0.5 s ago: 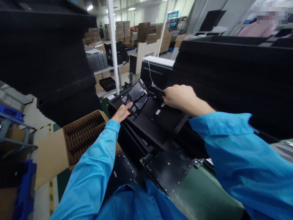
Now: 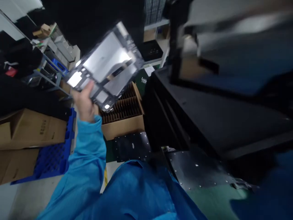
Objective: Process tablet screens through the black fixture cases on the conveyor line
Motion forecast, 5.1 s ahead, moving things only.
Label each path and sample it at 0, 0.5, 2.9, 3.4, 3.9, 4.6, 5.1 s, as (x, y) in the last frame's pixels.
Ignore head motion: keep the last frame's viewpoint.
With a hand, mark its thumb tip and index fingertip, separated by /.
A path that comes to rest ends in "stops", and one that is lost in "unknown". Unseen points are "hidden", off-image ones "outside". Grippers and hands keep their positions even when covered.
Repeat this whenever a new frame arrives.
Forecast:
tablet screen with silver backing: (106, 66) (70, 121) hidden hidden hidden hidden hidden
tablet screen with silver backing: (173, 90) (140, 100) hidden hidden hidden hidden hidden
black fixture lid with small dot: (198, 169) (198, 169) (198, 169) (206, 169) (195, 175) outside outside
black fixture case base: hidden hidden hidden hidden (197, 180) outside outside
left hand: (88, 80)/(82, 73) (69, 131)/(64, 127) (167, 168)/(166, 166) (211, 181)/(207, 166) (191, 164)/(183, 152) outside outside

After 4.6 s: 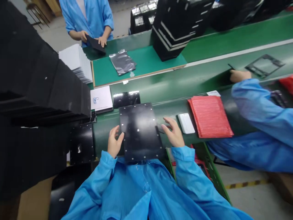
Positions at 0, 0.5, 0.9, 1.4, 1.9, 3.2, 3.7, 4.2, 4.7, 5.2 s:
black fixture lid with small dot: (140, 131) (140, 131) (140, 134) (121, 135) (108, 136) stops
glossy black tablet screen: hidden hidden hidden (142, 135) (136, 137) outside outside outside outside hidden
glossy black tablet screen: (126, 99) (126, 99) (126, 99) (126, 99) (126, 99) hidden hidden (153, 135) (148, 130) (143, 131)
small black pry tool: (161, 130) (158, 129) (158, 123) hidden hidden hidden hidden hidden hidden hidden
left hand: (123, 132)/(120, 126) (159, 141)/(146, 126) (156, 143)/(143, 122) (126, 141)/(121, 128) (118, 145)/(117, 136) outside (2, 180)/outside (1, 180)/outside (34, 184)/(28, 183) (132, 159)/(126, 141)
right hand: (161, 124)/(161, 118) (161, 131)/(159, 125) (159, 126)/(154, 121) (156, 139)/(152, 131) (144, 126)/(144, 129) unknown

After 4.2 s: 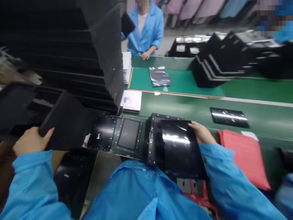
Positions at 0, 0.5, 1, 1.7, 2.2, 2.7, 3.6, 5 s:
black fixture lid with small dot: (129, 134) (129, 134) (129, 134) (129, 134) (129, 134) (129, 134) (154, 142) (166, 137)
black fixture lid with white smear: (102, 133) (102, 133) (102, 133) (102, 133) (102, 133) (102, 133) (102, 133) (115, 140)
glossy black tablet screen: (181, 149) (174, 143) (166, 143) (158, 143) (160, 143) (167, 141) (167, 141) hidden
left hand: (53, 128)/(44, 131) (78, 142)/(77, 139) (154, 163)/(148, 144) (156, 114)/(152, 113) (164, 172)/(167, 171) (147, 153)/(150, 146) (164, 162)/(160, 145) (106, 130)/(107, 134)
right hand: (184, 121)/(180, 124) (180, 124)/(180, 124) (181, 165)/(182, 159) (179, 119)/(177, 117) (175, 122)/(171, 119) (169, 130)/(164, 126) (175, 150)/(163, 142) (160, 153)/(157, 148)

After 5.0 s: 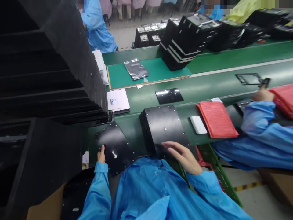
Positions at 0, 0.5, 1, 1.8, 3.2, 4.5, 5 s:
black fixture lid with white smear: (115, 149) (169, 132) (168, 131) (172, 130) hidden hidden hidden
black fixture case base: (116, 151) (169, 134) (168, 134) (168, 127) stops
glossy black tablet screen: hidden hidden hidden hidden (169, 128) hidden outside
left hand: (103, 142)/(105, 145) (154, 123)/(147, 119) (161, 122)/(149, 119) (189, 136)/(172, 120) (157, 130)/(146, 123) unknown
right hand: (168, 148)/(162, 142) (185, 134)/(182, 123) (182, 127)/(179, 121) (188, 128)/(181, 124) (182, 136)/(177, 127) unknown

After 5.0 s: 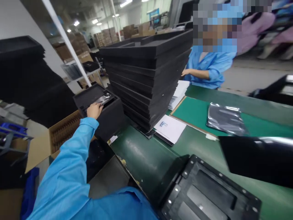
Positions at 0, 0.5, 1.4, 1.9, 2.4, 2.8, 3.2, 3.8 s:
black fixture case base: (211, 196) (211, 196) (198, 201) (192, 197) (187, 199) (205, 216) stops
glossy black tablet screen: hidden hidden (212, 209) (212, 210) (209, 212) (208, 209) (201, 198) hidden
left hand: (102, 105)/(101, 106) (119, 130)/(122, 128) (171, 214)/(175, 182) unknown

